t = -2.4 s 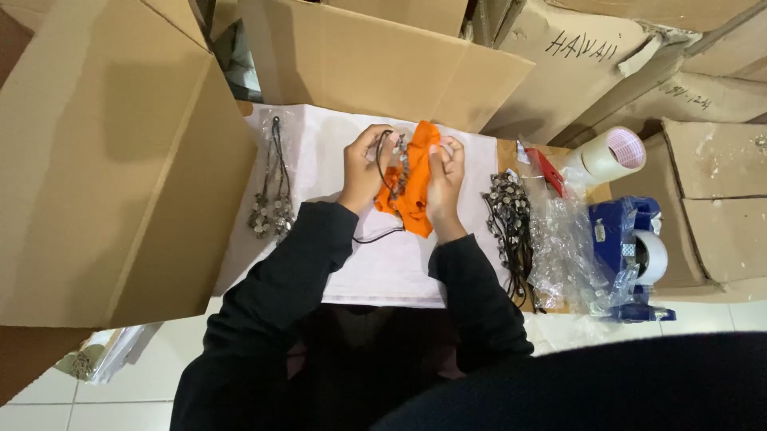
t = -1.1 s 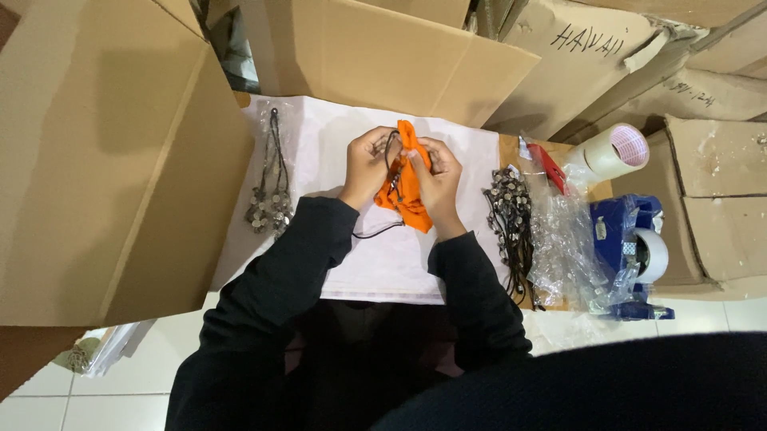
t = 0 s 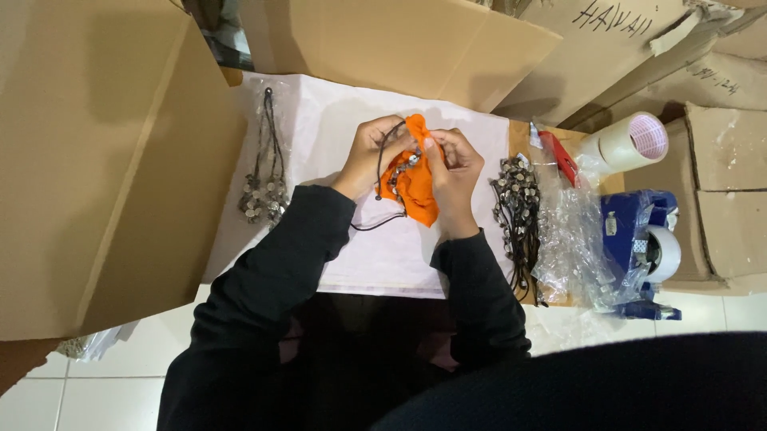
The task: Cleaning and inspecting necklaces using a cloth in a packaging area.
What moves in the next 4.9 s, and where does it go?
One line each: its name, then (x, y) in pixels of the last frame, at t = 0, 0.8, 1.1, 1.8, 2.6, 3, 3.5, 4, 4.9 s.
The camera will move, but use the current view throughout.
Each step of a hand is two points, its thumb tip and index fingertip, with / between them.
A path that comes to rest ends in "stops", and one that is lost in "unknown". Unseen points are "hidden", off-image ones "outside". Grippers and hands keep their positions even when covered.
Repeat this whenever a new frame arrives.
left hand: (418, 135)/(414, 139) (419, 131)/(420, 133) (422, 134)/(425, 132) (420, 142)/(417, 128) (420, 133)/(421, 134) (414, 129)/(415, 131) (415, 127)/(415, 135) (410, 121)/(408, 130) (410, 120)/(408, 129)
right hand: (426, 141)/(426, 135) (424, 134)/(425, 131) (441, 128)/(445, 124) (419, 137)/(422, 128) (445, 131)/(449, 129) (417, 137)/(420, 124) (426, 133)/(433, 134) (409, 144)/(412, 129) (447, 125)/(440, 124)

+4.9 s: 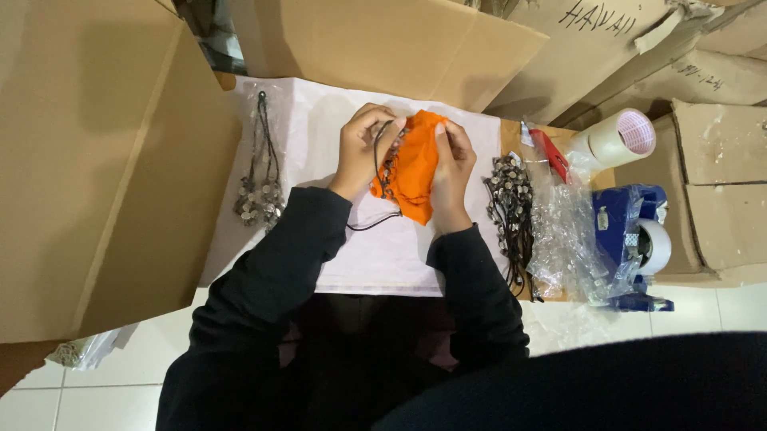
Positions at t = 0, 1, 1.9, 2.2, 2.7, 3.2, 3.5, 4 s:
orange cloth: (412, 168) (411, 168) (403, 178) stops
left hand: (403, 121)/(401, 130) (404, 121)/(407, 128) (401, 122)/(403, 130) (388, 110)/(392, 118) (407, 122)/(408, 131) (399, 121)/(403, 129) (392, 117)/(397, 124) (386, 110)/(391, 116)
right hand: (439, 125)/(432, 124) (435, 128)/(436, 133) (415, 137)/(403, 138) (415, 137)/(403, 142) (408, 140)/(399, 140) (412, 139)/(401, 156) (406, 139)/(400, 158) (407, 142)/(395, 143)

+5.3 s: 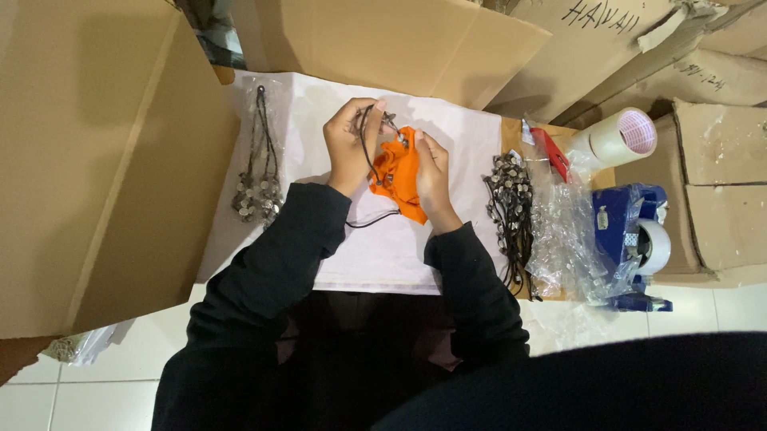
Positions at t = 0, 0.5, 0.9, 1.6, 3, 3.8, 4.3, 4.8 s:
orange cloth: (400, 174) (399, 176) (402, 173) (404, 174) (418, 168) (407, 173) (425, 160) (409, 174)
black cord necklace with silver beads: (379, 144) (379, 142) (383, 146) (385, 153) (395, 153) (384, 152) (399, 153) (394, 160)
left hand: (380, 105)/(386, 110) (391, 108)/(393, 111) (398, 118)/(383, 107) (407, 127)/(397, 116) (411, 132)/(409, 119) (405, 129)/(402, 113) (405, 121)/(402, 112) (405, 127)/(408, 121)
right hand: (416, 128)/(404, 152) (410, 135)/(402, 157) (425, 130)/(413, 152) (415, 131)/(415, 133) (452, 122)/(441, 120) (413, 135)/(416, 131) (462, 120)/(451, 120) (420, 133)/(419, 121)

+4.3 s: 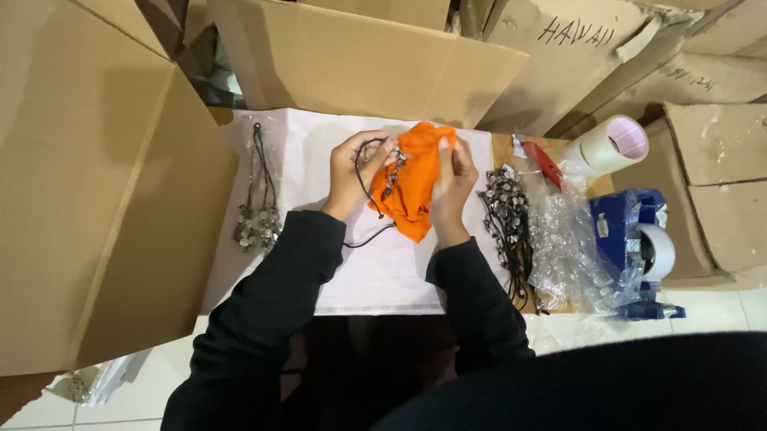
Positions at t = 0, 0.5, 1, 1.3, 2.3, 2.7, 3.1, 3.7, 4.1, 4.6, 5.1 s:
orange cloth: (413, 180) (400, 193) (402, 195) (396, 195) stops
black cord necklace with silver beads: (388, 175) (384, 182) (385, 183) (380, 183) (379, 174) (373, 167) (373, 171) (378, 172) (372, 165) stops
left hand: (391, 144)/(389, 136) (392, 150)/(395, 144) (397, 152)/(403, 146) (386, 148)/(391, 144) (403, 156)/(398, 143) (390, 144)/(385, 140) (391, 146)/(387, 145) (389, 144)/(386, 143) (379, 139)/(376, 136) (389, 144)/(386, 141) (385, 140)/(379, 137)
right hand: (446, 139)/(436, 139) (408, 154)/(405, 143) (413, 152)/(409, 143) (399, 155)/(395, 140) (413, 148)/(400, 159) (410, 150)/(396, 149) (399, 155)/(399, 150) (415, 149)/(406, 157) (389, 161)/(385, 154) (411, 150)/(407, 167) (398, 156)/(396, 173)

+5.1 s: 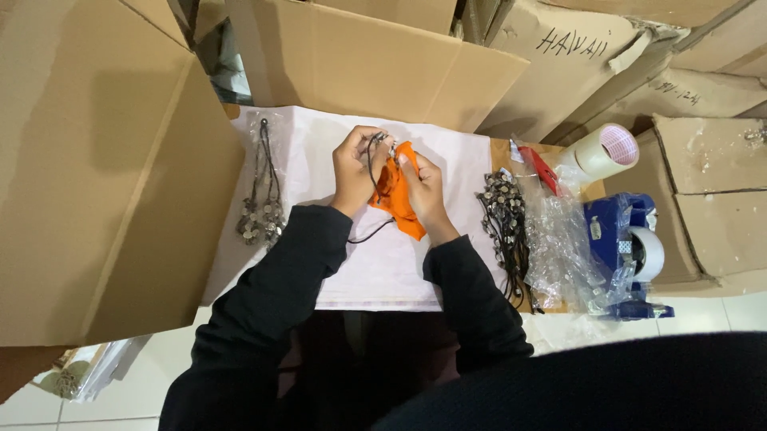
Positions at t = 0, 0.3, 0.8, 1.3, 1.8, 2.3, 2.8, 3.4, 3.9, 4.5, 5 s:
left hand: (390, 139)/(385, 136) (389, 136)/(384, 132) (388, 137)/(382, 131) (400, 145)/(383, 127) (397, 142)/(381, 126) (396, 142)/(380, 126) (396, 143)/(382, 127) (394, 141)/(380, 125) (395, 142)/(380, 125) (391, 137)/(373, 122) (382, 129)/(365, 115)
right hand: (402, 156)/(399, 171) (418, 144)/(416, 153) (406, 155)/(398, 165) (420, 142)/(411, 142) (423, 143)/(421, 136) (399, 156)/(405, 144) (414, 153)/(413, 157) (408, 154)/(413, 147) (407, 154)/(404, 152) (394, 161)/(386, 153) (397, 155)/(391, 148)

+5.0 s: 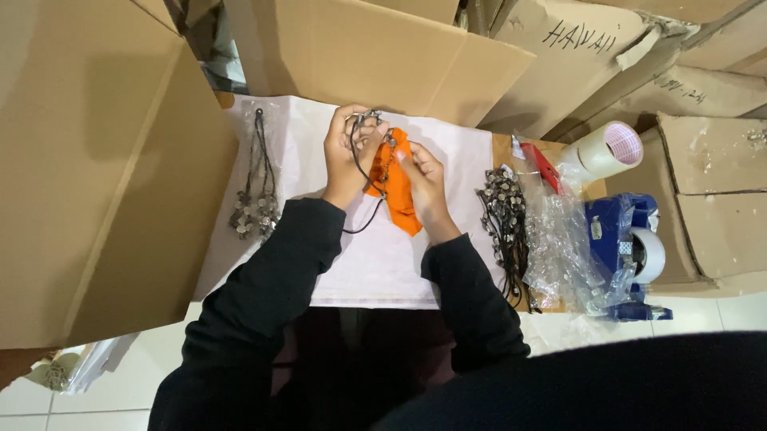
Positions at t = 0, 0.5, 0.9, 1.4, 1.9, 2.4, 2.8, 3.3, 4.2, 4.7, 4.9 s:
black cord necklace with silver beads: (379, 148) (385, 151) (380, 152) (384, 161) (386, 168) (384, 167) (383, 166) (381, 172) (380, 170) (372, 159) (369, 158)
left hand: (382, 124)/(364, 109) (390, 131)/(375, 116) (395, 135)/(378, 118) (407, 148)/(396, 131) (402, 141)/(400, 138) (404, 143)/(401, 138) (405, 141)/(402, 138) (409, 146)/(405, 145) (392, 135)/(390, 132) (384, 127)/(382, 124) (393, 135)/(384, 122)
right hand: (396, 151)/(390, 143) (408, 143)/(399, 137) (395, 154)/(397, 139) (407, 144)/(402, 141) (414, 143)/(405, 148) (410, 150)/(422, 127) (402, 149)/(397, 137) (408, 149)/(397, 158) (407, 147)/(398, 153) (396, 151)/(392, 144) (397, 153)/(396, 147)

